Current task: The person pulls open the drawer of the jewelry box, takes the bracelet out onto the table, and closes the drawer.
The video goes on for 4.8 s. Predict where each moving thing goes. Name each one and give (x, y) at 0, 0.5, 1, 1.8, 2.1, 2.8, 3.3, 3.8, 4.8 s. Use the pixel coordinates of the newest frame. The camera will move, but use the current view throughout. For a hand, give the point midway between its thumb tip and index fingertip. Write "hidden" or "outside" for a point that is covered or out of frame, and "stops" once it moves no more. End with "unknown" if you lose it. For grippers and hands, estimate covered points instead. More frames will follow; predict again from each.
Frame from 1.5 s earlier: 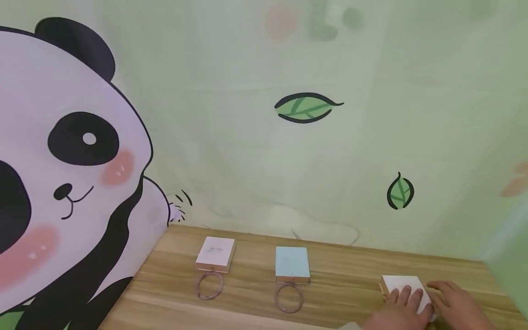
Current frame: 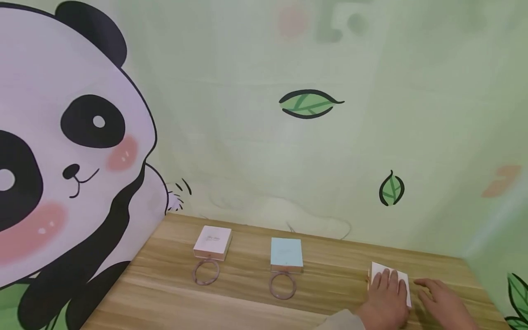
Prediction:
white jewelry box with sliding drawer: (389, 285) (389, 285) (381, 281) (373, 277) (373, 277) (366, 276) (363, 271) (355, 266) (358, 267)
left hand: (394, 283) (394, 281) (386, 284) (374, 281) (375, 280) (379, 279) (375, 278) (359, 276) (352, 263)
right hand: (401, 275) (399, 275) (401, 275) (399, 274) (399, 275) (397, 274) (394, 275) (391, 274) (384, 273)

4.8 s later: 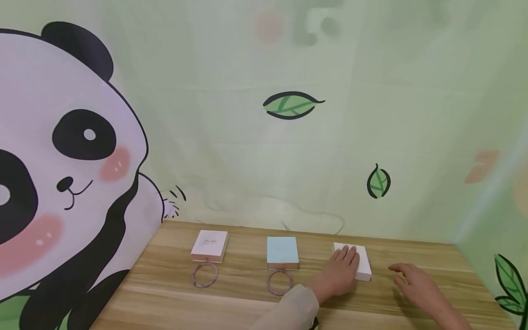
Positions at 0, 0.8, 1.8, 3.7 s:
right hand: (377, 263) (359, 255) (362, 258) (385, 261)

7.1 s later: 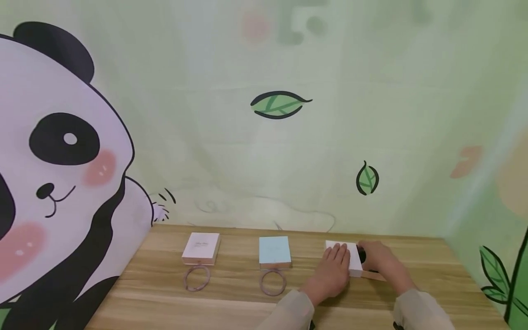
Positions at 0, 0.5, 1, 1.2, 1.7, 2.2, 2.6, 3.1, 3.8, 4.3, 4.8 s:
pale purple bangle bracelet: hidden (370, 258) (370, 256) (371, 255) (371, 267) (368, 285) (363, 292) (361, 293) stops

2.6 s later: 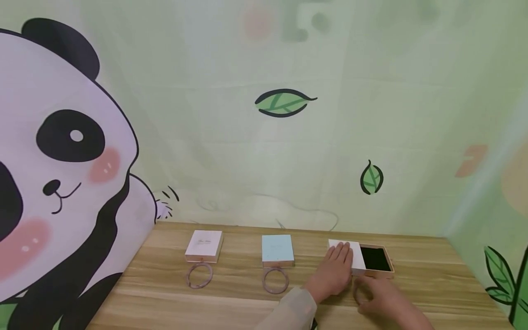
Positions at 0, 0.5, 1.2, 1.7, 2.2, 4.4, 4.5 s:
right hand: (346, 285) (342, 282) (342, 284) (342, 283) (344, 277) (372, 262) unknown

